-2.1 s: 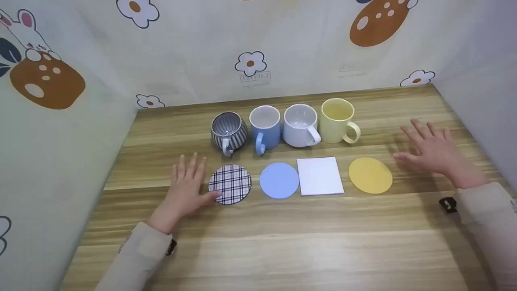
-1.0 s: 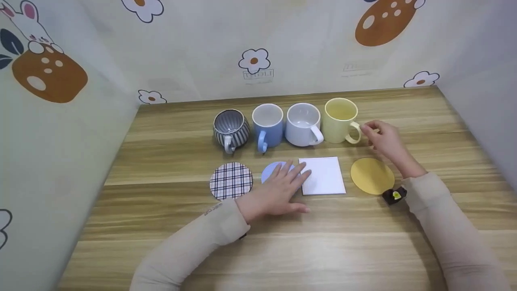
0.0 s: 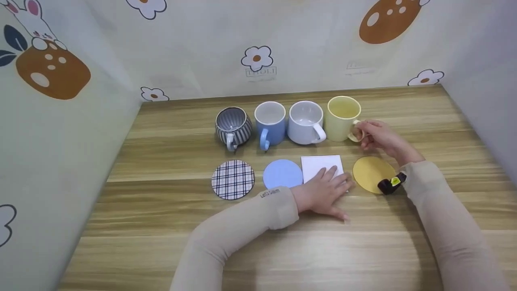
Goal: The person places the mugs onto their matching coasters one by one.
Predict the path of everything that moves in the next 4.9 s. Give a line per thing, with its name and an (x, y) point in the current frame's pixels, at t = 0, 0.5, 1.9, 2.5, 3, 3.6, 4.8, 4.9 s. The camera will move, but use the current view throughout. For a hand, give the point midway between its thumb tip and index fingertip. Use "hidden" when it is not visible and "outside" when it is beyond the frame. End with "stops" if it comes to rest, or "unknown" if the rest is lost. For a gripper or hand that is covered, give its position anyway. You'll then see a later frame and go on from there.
yellow mug: (343, 119) (343, 119) (349, 119) (360, 122) (370, 128) (377, 139) (386, 158) (387, 159)
right hand: (353, 131) (352, 132) (366, 130) (380, 133) (391, 140) (401, 151) (414, 171) (414, 171)

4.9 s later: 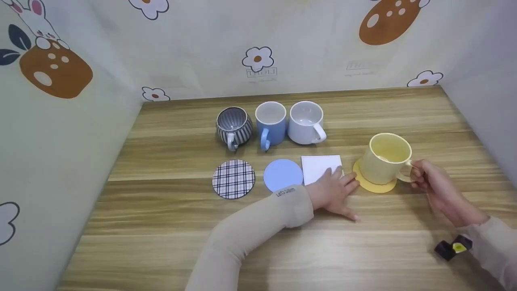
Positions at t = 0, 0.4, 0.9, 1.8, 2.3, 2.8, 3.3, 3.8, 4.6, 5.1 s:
right hand: (414, 171) (415, 174) (415, 176) (406, 175) (414, 161) (417, 137) (393, 123) (357, 121) (328, 132) (320, 135)

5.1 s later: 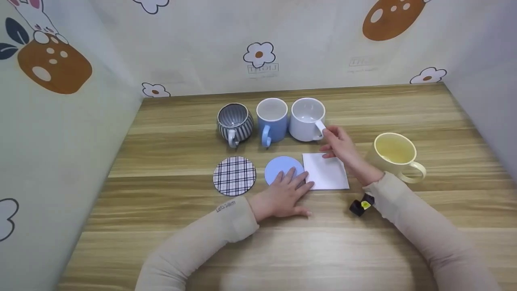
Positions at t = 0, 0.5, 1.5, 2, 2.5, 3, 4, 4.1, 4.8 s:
white mug: (307, 120) (307, 119) (307, 119) (308, 120) (309, 119) (312, 122) (315, 130) (315, 131) (321, 139)
right hand: (322, 132) (314, 134) (316, 133) (318, 133) (320, 132) (326, 134) (332, 142) (332, 143) (341, 151)

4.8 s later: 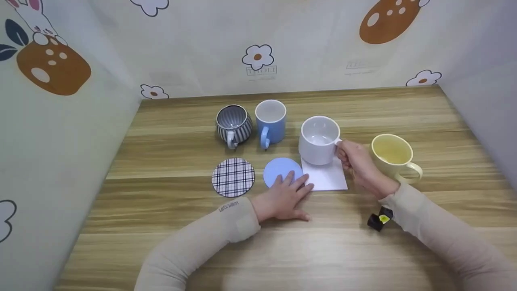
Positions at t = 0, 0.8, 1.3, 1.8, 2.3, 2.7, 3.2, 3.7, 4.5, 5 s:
white mug: (319, 141) (325, 149) (327, 154) stops
right hand: (339, 152) (348, 164) (349, 167) (349, 170) (348, 173) (348, 174) (344, 170) (318, 188) (293, 210) unknown

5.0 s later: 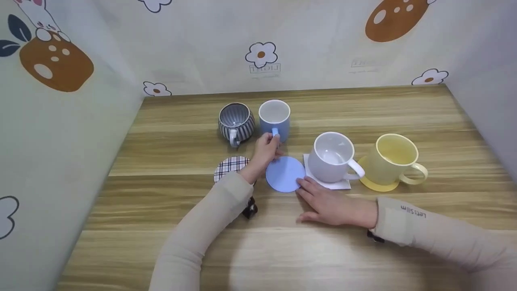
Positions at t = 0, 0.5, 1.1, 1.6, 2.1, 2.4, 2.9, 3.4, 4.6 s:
blue mug: (275, 121) (275, 121) (274, 122) (274, 126) (273, 130) (274, 133) (277, 142) (279, 148) (286, 156)
left hand: (276, 140) (277, 139) (274, 140) (271, 143) (269, 147) (269, 150) (271, 159) (272, 165) (278, 175)

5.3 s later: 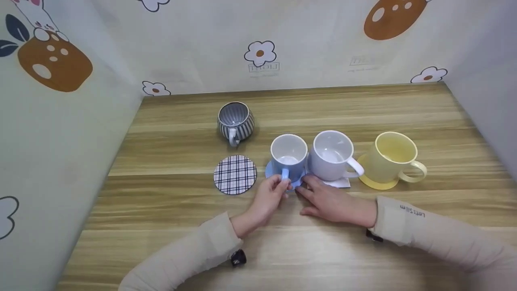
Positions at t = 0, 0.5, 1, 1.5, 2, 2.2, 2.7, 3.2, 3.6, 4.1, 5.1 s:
left hand: (286, 184) (283, 182) (231, 151) (218, 147) (226, 147) (227, 147) (230, 146) (233, 141) (236, 140) (234, 137) (225, 140)
right hand: (295, 203) (296, 205) (279, 231) (245, 222) (235, 203) unknown

